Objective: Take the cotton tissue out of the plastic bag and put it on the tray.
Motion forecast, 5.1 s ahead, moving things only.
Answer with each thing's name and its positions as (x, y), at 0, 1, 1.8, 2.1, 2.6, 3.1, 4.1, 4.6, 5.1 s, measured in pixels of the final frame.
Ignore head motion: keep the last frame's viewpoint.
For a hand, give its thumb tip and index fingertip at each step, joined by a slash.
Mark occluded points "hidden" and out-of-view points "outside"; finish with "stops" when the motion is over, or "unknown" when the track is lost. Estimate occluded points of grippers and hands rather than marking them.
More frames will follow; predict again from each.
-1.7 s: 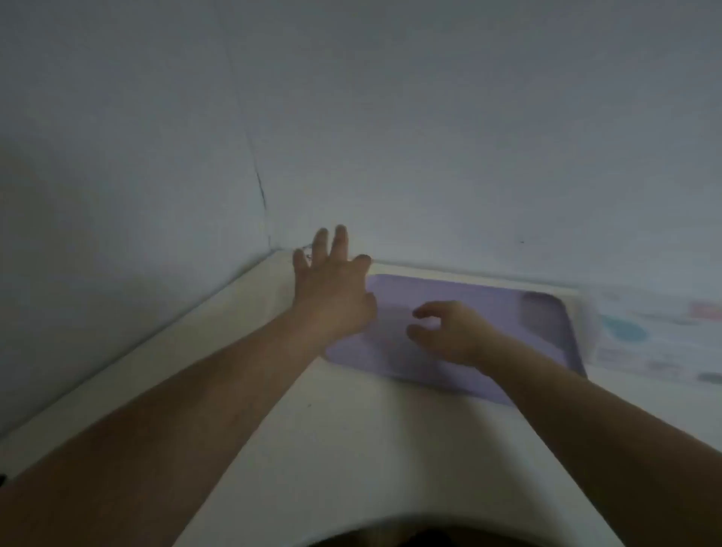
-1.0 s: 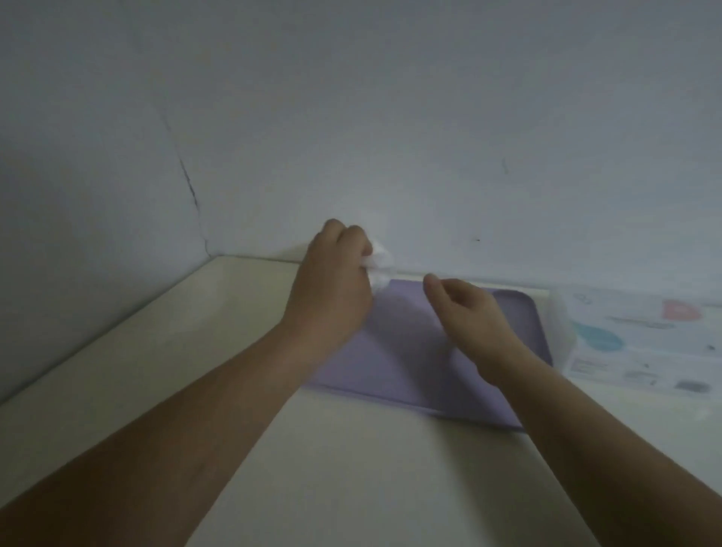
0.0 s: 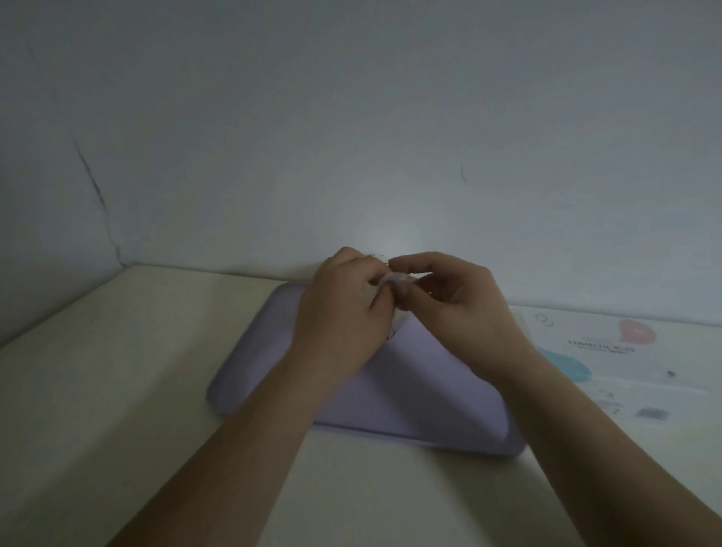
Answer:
translucent plastic bag with black writing: (389, 299) (389, 310) (397, 302) (404, 307) (427, 297) (453, 296) (451, 292) (477, 287) (435, 275)
pile of white cotton tissues: (395, 316) (396, 323) (395, 316) (400, 316) (412, 305) (424, 307) (371, 348) (363, 358) (354, 369)
left hand: (393, 280)/(398, 285) (383, 278)/(392, 278) (368, 294)/(360, 299) (397, 283)/(366, 319) (368, 248)/(391, 243) (437, 284)/(450, 269) (422, 303)/(430, 266) unknown
right hand: (401, 285)/(393, 273) (410, 283)/(407, 284) (461, 258)/(452, 252) (442, 275)/(453, 314) (482, 238)/(434, 265) (523, 216)/(465, 226) (494, 234)/(465, 237) (541, 221)/(483, 235) (467, 266)/(456, 292)

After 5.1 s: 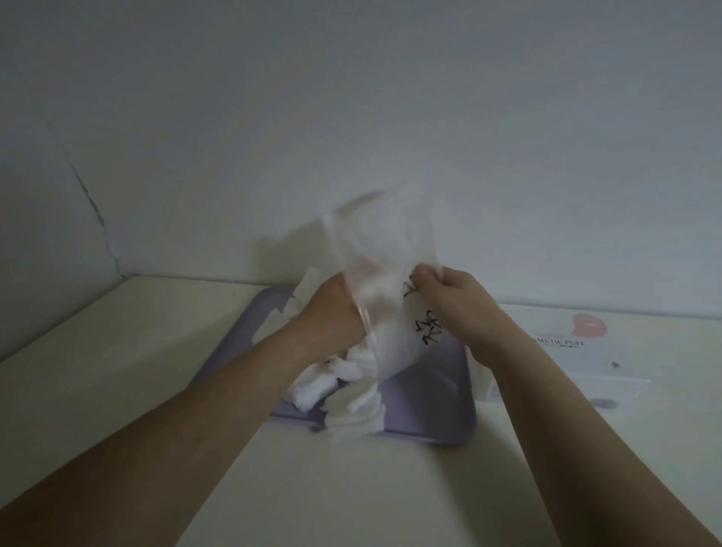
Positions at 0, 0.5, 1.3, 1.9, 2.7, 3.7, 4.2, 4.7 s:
translucent plastic bag with black writing: (389, 276) (420, 220) (443, 227) (504, 192) (434, 260) (200, 245) (216, 289) (216, 289)
pile of white cotton tissues: (333, 367) (339, 363) (354, 356) (323, 330) stops
left hand: (386, 311)/(392, 298) (397, 294)/(404, 278) (429, 273)/(433, 263) (438, 300)/(443, 261) (382, 280)/(361, 296) (216, 303)/(170, 252) (393, 331)/(400, 299) (567, 389)/(547, 343)
right hand: (417, 267)/(411, 292) (460, 216)/(429, 234) (477, 226)/(450, 241) (547, 199)/(503, 210) (475, 257)/(470, 255) (257, 298)/(255, 314) (409, 292)/(402, 271) (629, 377)/(638, 359)

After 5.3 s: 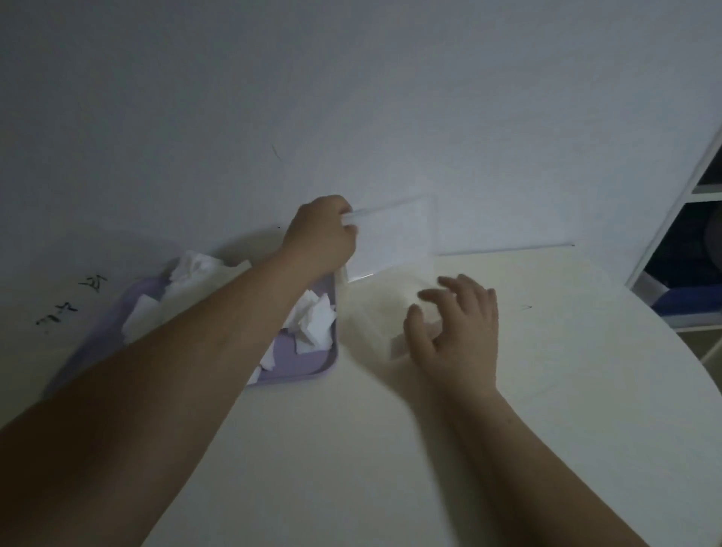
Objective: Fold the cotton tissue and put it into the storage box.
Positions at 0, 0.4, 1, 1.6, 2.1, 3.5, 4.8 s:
left hand: (352, 230)/(351, 223) (294, 270)/(293, 260) (308, 316)/(296, 326) (295, 309)/(297, 295) (290, 305)/(300, 309) (288, 304)/(299, 304) (300, 313)/(287, 293)
right hand: (419, 310)/(421, 301) (362, 334)/(387, 331) (367, 338)/(376, 297) (324, 304)/(323, 292) (324, 306)/(317, 306) (333, 311)/(324, 308) (324, 315)/(317, 297)

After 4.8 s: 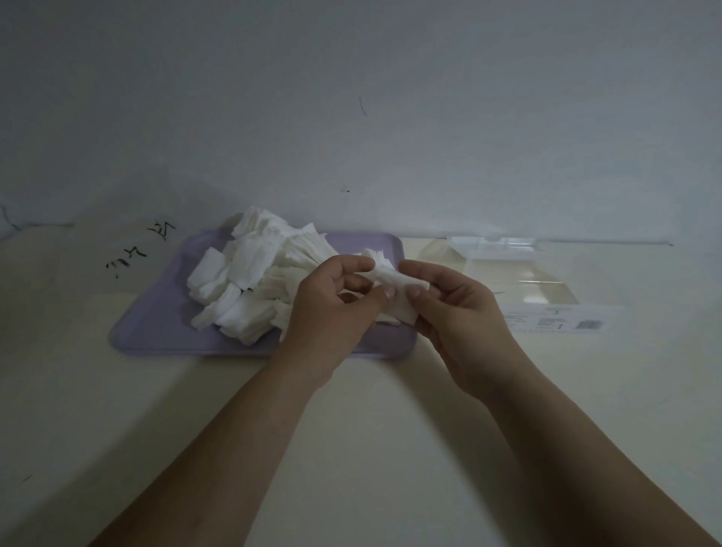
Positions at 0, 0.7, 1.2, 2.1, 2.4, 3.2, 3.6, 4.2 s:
white cotton tissue: (400, 295) (417, 300) (420, 297) (410, 298) (408, 296) (403, 289) stops
white cotton tissue: hidden (382, 309) (379, 282) (400, 286) (399, 285) (401, 285) (397, 276) (400, 281)
left hand: (386, 287)/(372, 264) (390, 325)/(385, 311) (357, 274)/(365, 276) (382, 283)/(386, 279) (380, 281)/(383, 280) (383, 279)/(385, 277) (381, 273)/(379, 270) (375, 270)/(379, 277)
right hand: (413, 292)/(405, 272) (426, 292)/(426, 274) (436, 291)/(434, 276) (425, 281)/(412, 275) (430, 279)/(409, 273) (428, 278)/(404, 269) (404, 309)/(400, 262) (408, 309)/(406, 266)

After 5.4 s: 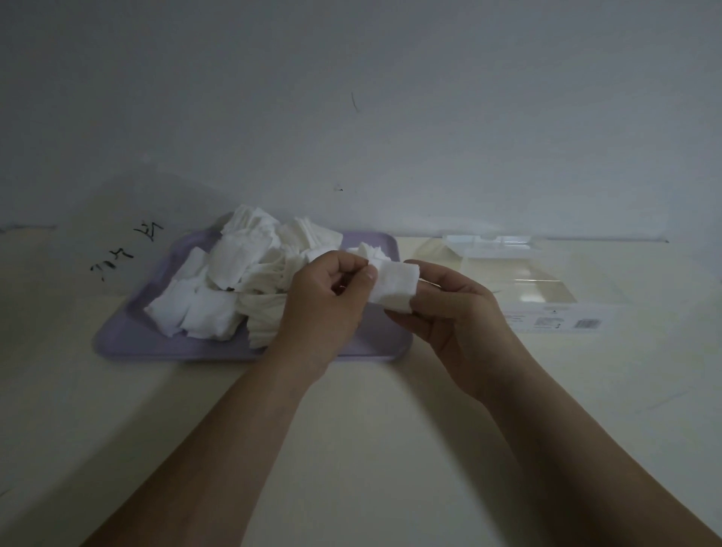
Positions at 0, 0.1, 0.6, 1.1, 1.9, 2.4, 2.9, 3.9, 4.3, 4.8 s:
white cotton tissue: (395, 286) (396, 288) (395, 299) (421, 289) (410, 290) (414, 293) (411, 296) (389, 301) (387, 297) (383, 302)
white cotton tissue: (394, 285) (395, 286) (395, 298) (421, 289) (410, 290) (414, 293) (411, 296) hidden hidden hidden
white cotton tissue: hidden hidden (369, 258) (378, 267) (350, 286) (361, 328) (357, 332) (385, 301) stops
white cotton tissue: hidden hidden hidden (383, 268) (346, 289) (363, 334) (355, 340) stops
left hand: (367, 269)/(369, 270) (369, 271)/(372, 270) (378, 293)/(380, 288) (385, 288)/(372, 267) (350, 271)/(349, 258) (355, 315)/(367, 302) (363, 342)/(366, 314) (368, 292)/(371, 300) (366, 290)/(365, 292) (370, 289)/(372, 291)
right hand: (407, 305)/(396, 272) (404, 295)/(398, 273) (411, 289)/(403, 276) (425, 288)/(433, 259) (414, 293)/(418, 273) (420, 294)/(418, 278) (421, 295)/(418, 283) (408, 294)/(392, 285) (409, 289)/(395, 270) (367, 335)/(382, 277)

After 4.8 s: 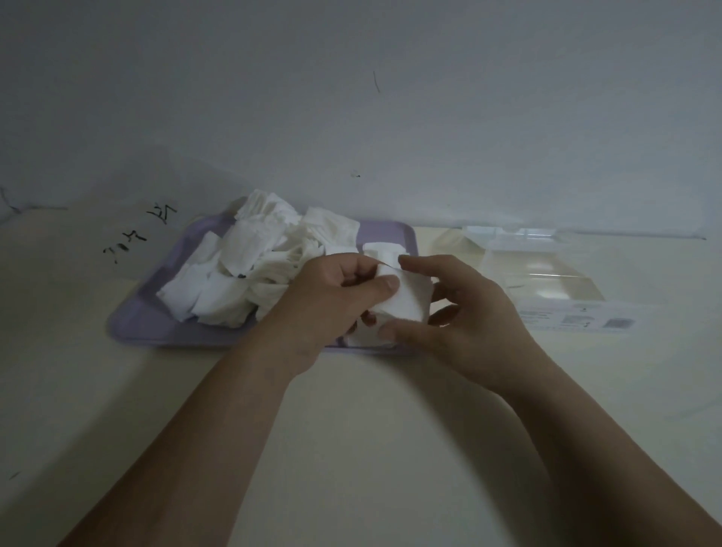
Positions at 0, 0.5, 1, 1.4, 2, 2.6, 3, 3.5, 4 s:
white cotton tissue: (403, 294) (408, 291) (410, 285) (428, 283) (426, 288) (422, 284) (428, 284) (428, 276) (426, 285)
white cotton tissue: (402, 294) (408, 291) (410, 285) (428, 283) (426, 288) (422, 284) (428, 284) hidden hidden
white cotton tissue: (368, 334) (368, 334) (368, 334) (382, 331) (384, 274) (396, 291) (388, 289) (411, 291) (407, 296)
left hand: (389, 280)/(390, 282) (390, 288)/(398, 280) (387, 277)/(400, 262) (382, 336)/(367, 323) (376, 276)/(380, 262) (393, 288)/(391, 278) (369, 288)/(372, 284) (399, 288)/(400, 277) (397, 288)/(379, 266)
right hand: (386, 328)/(402, 268) (395, 322)/(408, 263) (417, 288)/(414, 271) (436, 283)/(438, 288) (430, 286)/(430, 289) (429, 278)/(416, 286) (439, 276)/(427, 283) (435, 277)/(427, 277) (430, 279)/(424, 280)

